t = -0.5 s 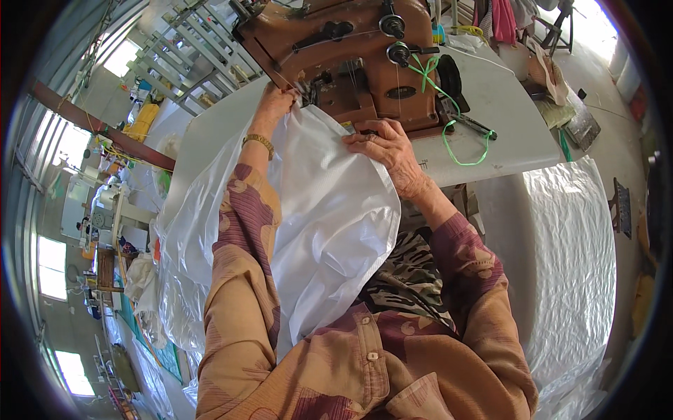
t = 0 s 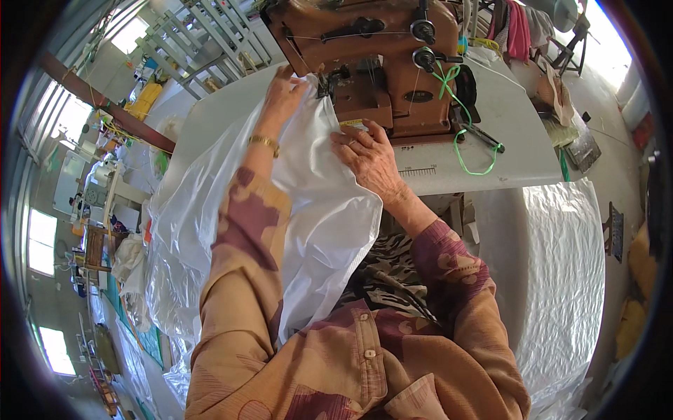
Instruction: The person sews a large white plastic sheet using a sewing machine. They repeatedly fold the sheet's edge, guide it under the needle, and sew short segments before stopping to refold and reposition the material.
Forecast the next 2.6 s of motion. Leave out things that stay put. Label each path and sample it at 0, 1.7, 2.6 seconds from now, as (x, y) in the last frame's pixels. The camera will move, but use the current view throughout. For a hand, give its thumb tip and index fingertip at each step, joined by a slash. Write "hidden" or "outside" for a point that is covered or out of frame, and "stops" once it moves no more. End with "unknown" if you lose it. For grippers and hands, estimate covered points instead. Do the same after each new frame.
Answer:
large white plastic sheet: (289, 215) (244, 209) (235, 212)
left hand: (305, 82)/(302, 76) (344, 245)/(341, 249) (335, 178)/(335, 165)
right hand: (344, 157)/(338, 145) (349, 141)/(333, 118) (359, 146)/(338, 123)

